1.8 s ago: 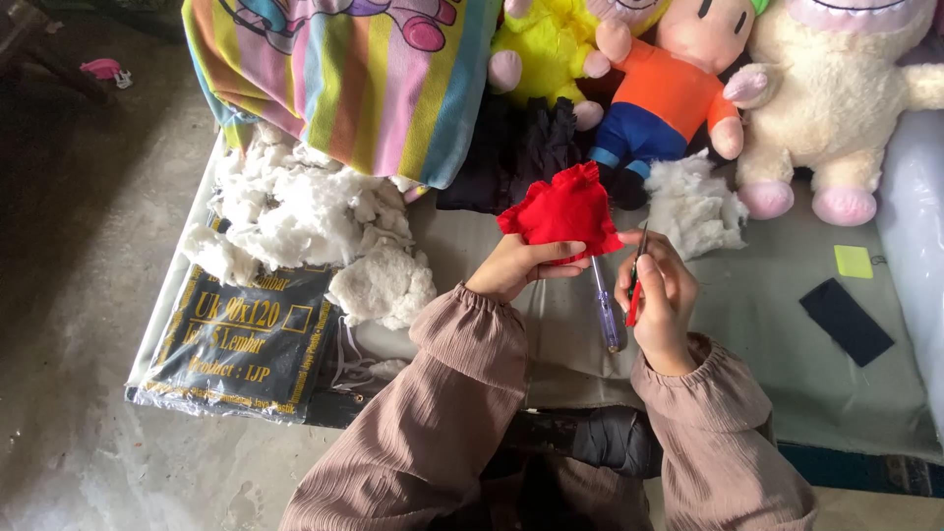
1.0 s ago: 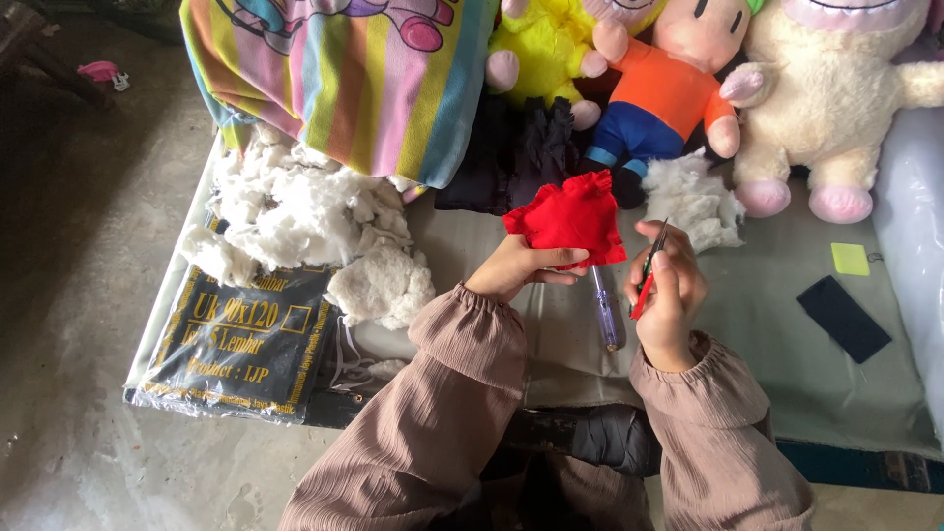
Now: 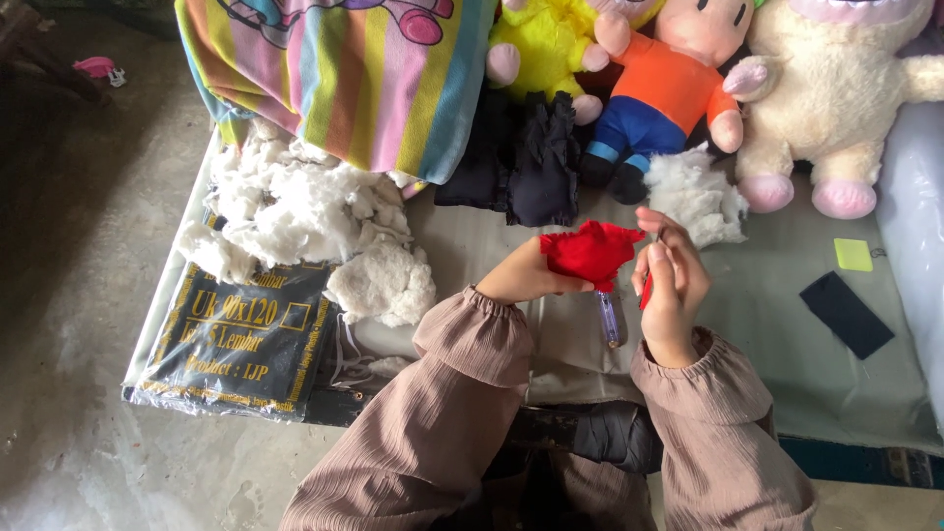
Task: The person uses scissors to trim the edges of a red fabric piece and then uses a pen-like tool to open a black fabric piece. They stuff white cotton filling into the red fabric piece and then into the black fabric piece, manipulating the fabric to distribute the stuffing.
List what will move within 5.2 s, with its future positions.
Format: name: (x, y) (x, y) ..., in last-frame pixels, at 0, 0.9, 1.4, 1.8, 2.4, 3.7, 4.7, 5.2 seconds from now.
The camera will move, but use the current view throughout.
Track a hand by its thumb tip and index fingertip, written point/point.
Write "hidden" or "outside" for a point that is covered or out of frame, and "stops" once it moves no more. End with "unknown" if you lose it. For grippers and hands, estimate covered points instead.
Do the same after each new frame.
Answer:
red stuffed fabric piece: (590, 252) (576, 209) (582, 221) (583, 221) (586, 225) (580, 227) stops
small red-handled scissors: (649, 274) (632, 261) (640, 265) (638, 266) (636, 266) (618, 288) (626, 278) (628, 278)
left hand: (591, 288)/(576, 276) (565, 213)/(562, 219) (568, 219)/(562, 227) (573, 220)/(566, 230) (574, 215)/(569, 225) (563, 214)/(561, 223) stops
right hand: (656, 242)/(638, 223) (627, 247)/(615, 238) (603, 260)/(624, 248) (595, 265)/(617, 246) (592, 268)/(618, 247) (631, 233)/(575, 279) (612, 251)/(608, 272) (617, 251)/(605, 270)

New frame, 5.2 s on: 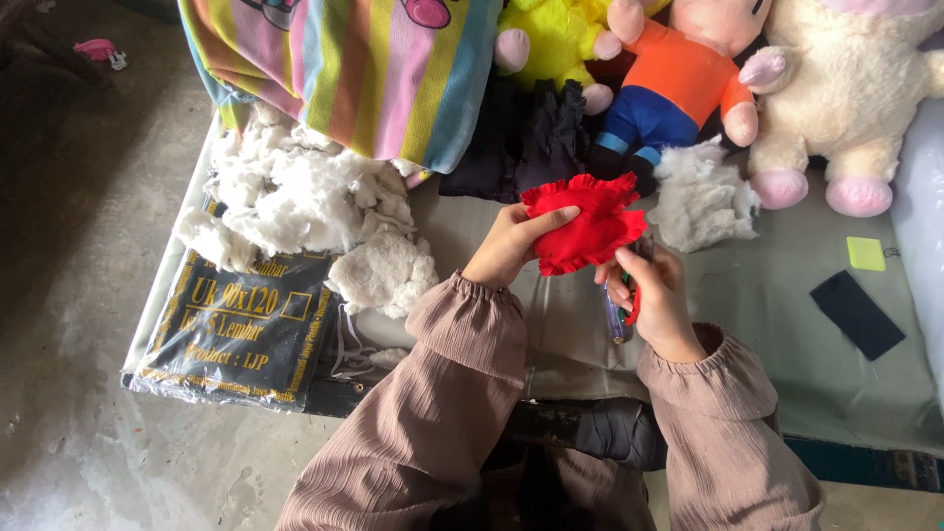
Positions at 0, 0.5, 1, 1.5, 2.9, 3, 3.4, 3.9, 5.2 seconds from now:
small red-handled scissors: (634, 274) (649, 266) (660, 261) (661, 261) (656, 260) stops
left hand: (570, 215)/(565, 218) (572, 218)/(568, 215) (573, 222)/(568, 215) (573, 223)/(567, 218) (577, 233)/(571, 223) stops
right hand: (624, 246)/(611, 266) (643, 235)/(637, 257) (659, 233)/(650, 230) (660, 236)/(652, 230) (647, 242)/(641, 234) (646, 243)/(640, 238) (643, 233)/(638, 237) (630, 240)/(627, 239) (633, 235)/(634, 223)

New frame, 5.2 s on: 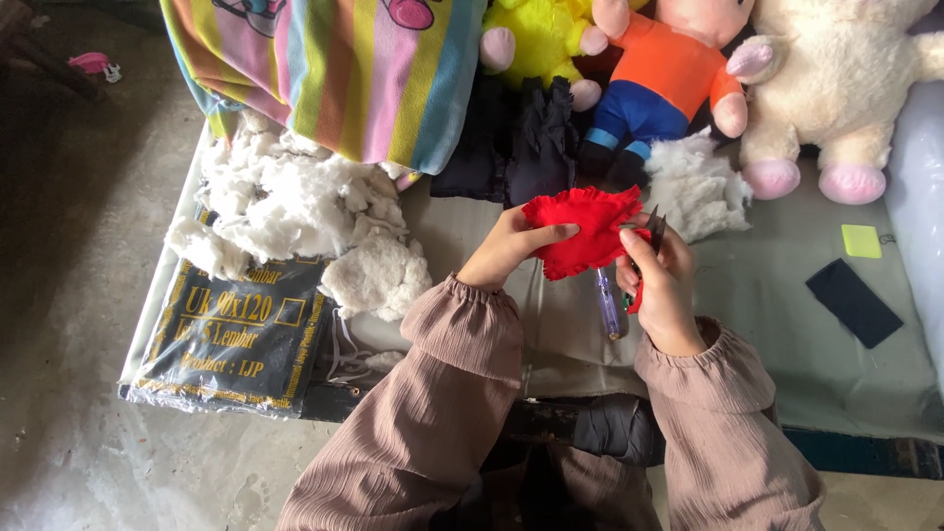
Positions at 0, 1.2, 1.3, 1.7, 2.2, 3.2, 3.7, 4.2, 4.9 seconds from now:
red stuffed fabric piece: (583, 229) (578, 233) (579, 233) (579, 232) (578, 217) (528, 224) stops
small red-handled scissors: (646, 254) (656, 253) (657, 251) (656, 252) (644, 249) (621, 253) (642, 250) (658, 248) (657, 244)
black stuffed fabric piece: (470, 164) (470, 164) (470, 164) (470, 164) (470, 164) (476, 163) (538, 157) (607, 197) (605, 198)
left hand: (574, 230)/(566, 221) (582, 230)/(573, 224) (583, 230)/(573, 222) (581, 229)/(572, 221) (570, 220)/(559, 208) (485, 198)/(474, 185) (530, 184)/(519, 178) (562, 203)/(554, 178) (565, 200)/(566, 196)
right hand: (628, 232)/(629, 220) (641, 229)/(639, 230) (642, 226)/(639, 227) (641, 226)/(639, 228) (612, 229)/(622, 226) (598, 235)/(597, 224) (619, 229)/(615, 216) (636, 222)/(640, 235) (634, 220)/(640, 231)

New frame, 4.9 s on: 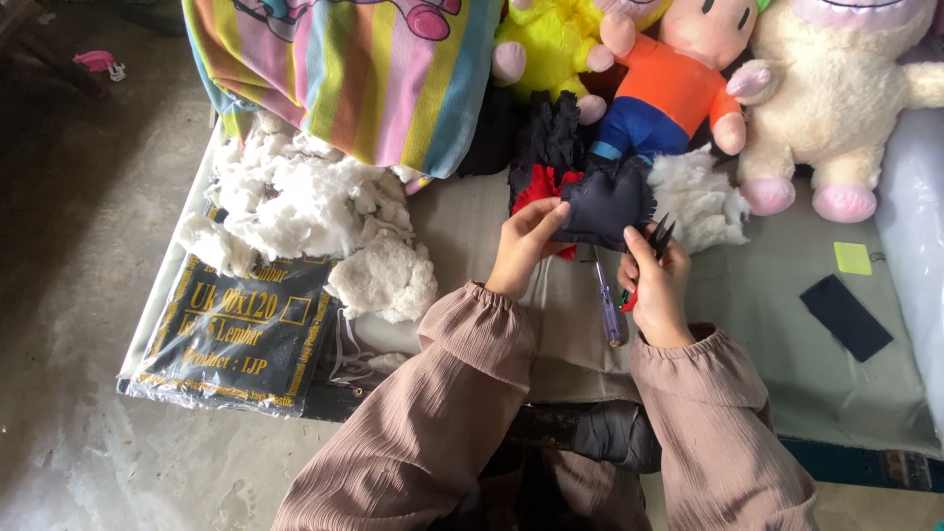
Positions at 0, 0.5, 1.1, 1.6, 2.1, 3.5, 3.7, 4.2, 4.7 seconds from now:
red stuffed fabric piece: (543, 198) (543, 198) (543, 198) (543, 198) (543, 198) (611, 199) (615, 198) stops
small red-handled scissors: (652, 252) (641, 269) (640, 267) (629, 268) (630, 265) (654, 257) (654, 258) (656, 257) (645, 275)
black stuffed fabric piece: (606, 204) (613, 220) (613, 222) (514, 162) (485, 181) stops
left hand: (565, 207)/(566, 204) (576, 226)/(574, 216) (573, 230)/(565, 203) (488, 185)/(480, 181) (494, 193)/(460, 189) (588, 234)/(582, 235) (585, 238)/(581, 239) (580, 248)/(581, 242) (588, 241)/(580, 242)
right hand: (630, 229)/(636, 239) (621, 226)/(628, 238) (629, 225)/(633, 240) (639, 224)/(613, 223) (630, 224)/(611, 222) (623, 225)/(630, 236) (626, 229)/(630, 238) (626, 229)/(633, 241) (662, 227)/(637, 238)

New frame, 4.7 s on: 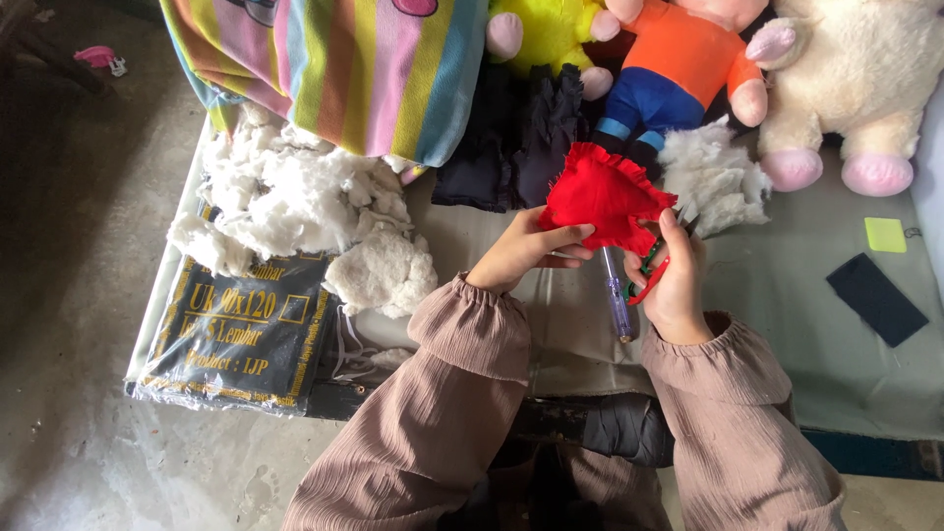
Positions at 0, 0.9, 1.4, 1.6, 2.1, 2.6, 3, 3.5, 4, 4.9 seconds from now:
red stuffed fabric piece: (605, 199) (607, 209) (608, 223) (608, 221) (607, 222) (604, 222) (606, 224) (600, 206) (599, 203) (629, 196)
small red-handled scissors: (655, 264) (657, 267) (676, 243) (678, 244) (675, 246) (677, 241) (678, 241) (663, 245) (660, 246) (681, 250)
left hand: (591, 230)/(585, 230) (596, 240)/(588, 238) (594, 250)/(585, 243) (588, 241)/(581, 237) (585, 242)/(578, 241) (584, 242)/(577, 242) (584, 244)/(578, 244) (573, 207)/(575, 210) (575, 199)/(575, 198) (558, 208)/(566, 193)
right hand: (672, 212)/(647, 224) (675, 212)/(654, 212) (648, 211)/(648, 209) (653, 210)/(651, 207) (660, 220)/(656, 206) (653, 217)/(655, 209) (657, 215)/(656, 210) (638, 221)/(639, 224) (634, 220)/(639, 237) (661, 207)/(668, 203)

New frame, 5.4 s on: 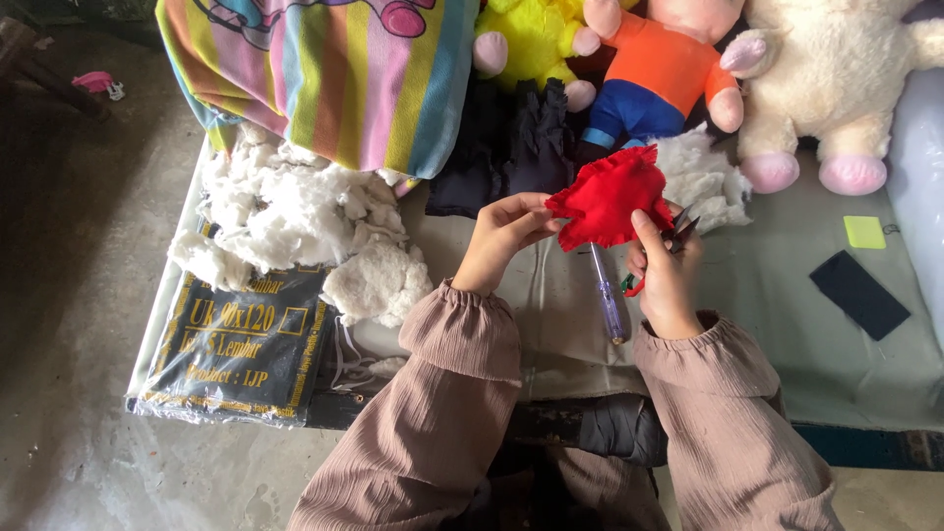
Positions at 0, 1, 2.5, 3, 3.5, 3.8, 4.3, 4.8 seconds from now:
red stuffed fabric piece: (609, 199) (587, 215) (564, 245) (566, 245) (570, 247) (572, 249) (571, 249) (581, 218)
small red-handled scissors: (664, 248) (647, 247) (630, 255) (632, 256) (643, 248) (645, 251) (643, 256) (650, 252)
left hand: (546, 212)/(555, 202) (551, 204)/(552, 200) (546, 200)/(548, 196) (548, 200)/(550, 200) (547, 201)/(549, 200) (570, 224)/(563, 204) (568, 224)/(561, 202) (547, 192)/(555, 193)
right hand: (637, 209)/(645, 204) (614, 221)/(617, 214) (581, 244)/(592, 238) (589, 240)/(600, 244) (617, 223)/(612, 220) (630, 226)/(616, 221) (642, 226)/(613, 219) (624, 220)/(627, 228)

